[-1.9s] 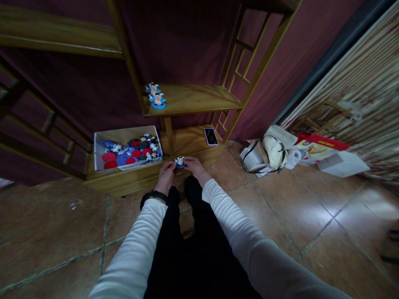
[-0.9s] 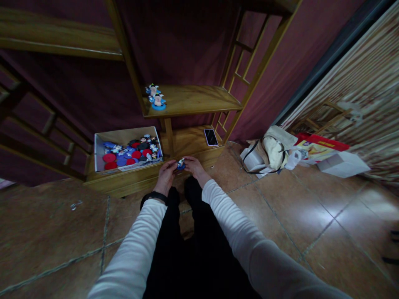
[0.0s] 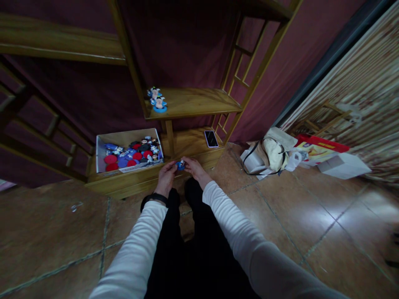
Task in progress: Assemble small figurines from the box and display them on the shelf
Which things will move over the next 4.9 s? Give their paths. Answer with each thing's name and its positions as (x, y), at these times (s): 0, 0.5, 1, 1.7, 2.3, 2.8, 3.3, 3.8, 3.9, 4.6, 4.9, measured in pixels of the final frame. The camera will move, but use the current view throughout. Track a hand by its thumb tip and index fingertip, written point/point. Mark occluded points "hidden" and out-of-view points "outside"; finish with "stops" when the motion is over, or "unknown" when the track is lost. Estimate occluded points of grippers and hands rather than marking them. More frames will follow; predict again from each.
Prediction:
small cartoon figurine on blue base: (181, 165) (179, 163) (178, 163) (175, 164) (164, 169) (162, 171) (164, 170) stops
left hand: (179, 166)/(177, 163) (178, 165)/(177, 164) (179, 165)/(179, 163) (176, 167)/(173, 164) (164, 170)/(161, 169) (161, 170)/(158, 170) (161, 169)/(160, 169) (160, 169)/(159, 166) (160, 169)/(158, 166) (165, 172)/(162, 164) (162, 168)/(161, 164)
right hand: (184, 159)/(182, 160) (181, 163)/(182, 161) (182, 163)/(183, 162) (178, 164)/(179, 163) (167, 168)/(169, 166) (166, 166)/(167, 167) (167, 168)/(168, 167) (168, 168)/(168, 164) (169, 167)/(168, 164) (170, 164)/(169, 163) (170, 162)/(168, 165)

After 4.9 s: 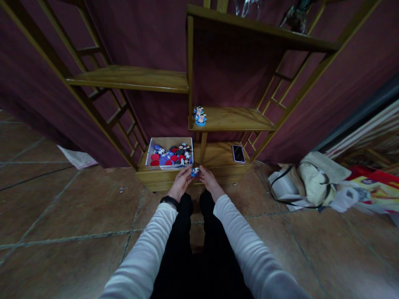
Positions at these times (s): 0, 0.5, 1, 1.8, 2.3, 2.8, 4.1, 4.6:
right hand: (200, 167)/(198, 169) (197, 170)/(196, 171) (196, 171)/(196, 171) stops

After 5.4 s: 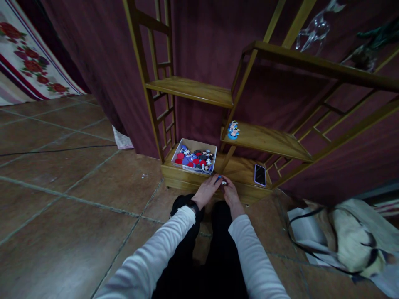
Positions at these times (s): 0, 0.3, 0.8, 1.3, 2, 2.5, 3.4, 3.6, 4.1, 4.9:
small cartoon figurine on blue base: (221, 182) (222, 183) (217, 180) (215, 177) (220, 180) (252, 164) (304, 148) stops
left hand: (216, 189)/(223, 181) (215, 188)/(224, 182) (216, 185)/(218, 176) (215, 183)/(214, 178) (220, 183)/(219, 179) (211, 175)/(212, 174) (216, 174)/(215, 173) (216, 173)/(216, 173) (213, 173)/(212, 174) (210, 174)/(210, 174)
right hand: (221, 187)/(222, 177) (222, 187)/(221, 177) (220, 183)/(220, 178) (219, 181)/(219, 178) (221, 180)/(220, 178) (254, 164)/(254, 162) (303, 148)/(306, 142) (303, 148)/(304, 144) (304, 147)/(303, 144) (301, 148)/(300, 146)

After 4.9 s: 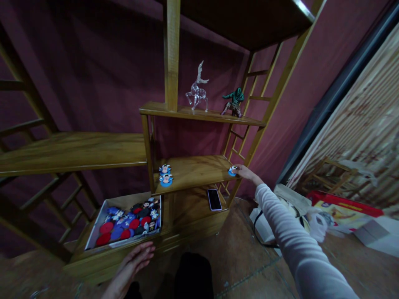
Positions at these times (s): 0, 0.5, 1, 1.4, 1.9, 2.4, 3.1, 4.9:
left hand: (149, 249)/(152, 244) (141, 253)/(140, 249) (112, 225)/(109, 222) (89, 225)/(83, 223) (80, 227)/(76, 222) (84, 224)/(81, 220) (95, 221)/(93, 217) unknown
right hand: (231, 171)/(231, 169) (243, 176)/(241, 172) (161, 230)/(158, 230) (140, 222)/(133, 222) (144, 218)/(137, 217) (142, 222)/(140, 213) (142, 225)/(140, 223) (154, 215)/(150, 214)

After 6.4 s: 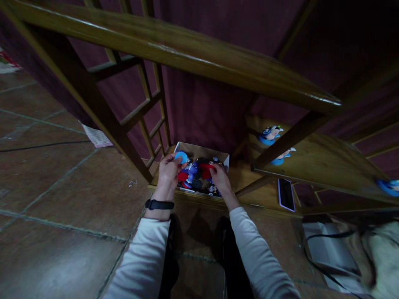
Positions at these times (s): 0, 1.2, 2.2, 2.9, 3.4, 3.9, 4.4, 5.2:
round light blue base: (181, 158) (183, 157) (181, 157) (178, 158) (169, 155) (174, 155) (177, 156) (190, 162)
left hand: (183, 158)/(181, 155) (185, 159)/(183, 155) (182, 158)/(180, 154) (178, 158)/(177, 154) (170, 157)/(169, 151) (174, 157)/(173, 152) (175, 158)/(174, 152) (189, 163)/(189, 159)
right hand: (211, 169)/(208, 166) (219, 185)/(208, 179) (218, 178)/(212, 176) (205, 174)/(200, 171) (205, 173)/(207, 163) (182, 191)/(178, 182) (218, 168)/(213, 165) (207, 174)/(207, 165)

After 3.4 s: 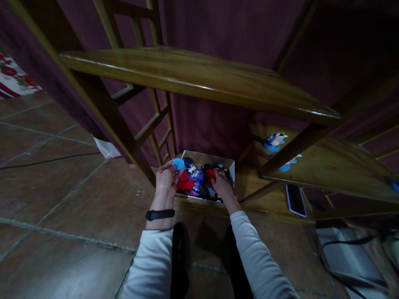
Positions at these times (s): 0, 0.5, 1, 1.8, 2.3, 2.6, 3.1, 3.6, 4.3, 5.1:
round light blue base: (178, 164) (182, 164) (185, 165) (198, 171) (211, 173) (213, 174) (213, 177) (212, 180) (215, 185) (219, 181)
left hand: (178, 166)/(177, 161) (182, 167)/(181, 161) (184, 167)/(182, 161) (197, 171)/(196, 168) (211, 173)/(211, 172) (214, 172)/(212, 174) (213, 173)/(211, 175) (210, 178)/(208, 177) (214, 180)/(211, 180) (218, 176)/(215, 175)
right hand: (212, 180)/(214, 170) (191, 199)/(186, 190) (224, 174)/(219, 172) (215, 182)/(214, 172) (218, 174)/(218, 167) (219, 174)/(219, 167) (217, 175)/(217, 169) (217, 180)/(214, 175) (220, 184)/(214, 179) (223, 179)/(220, 175)

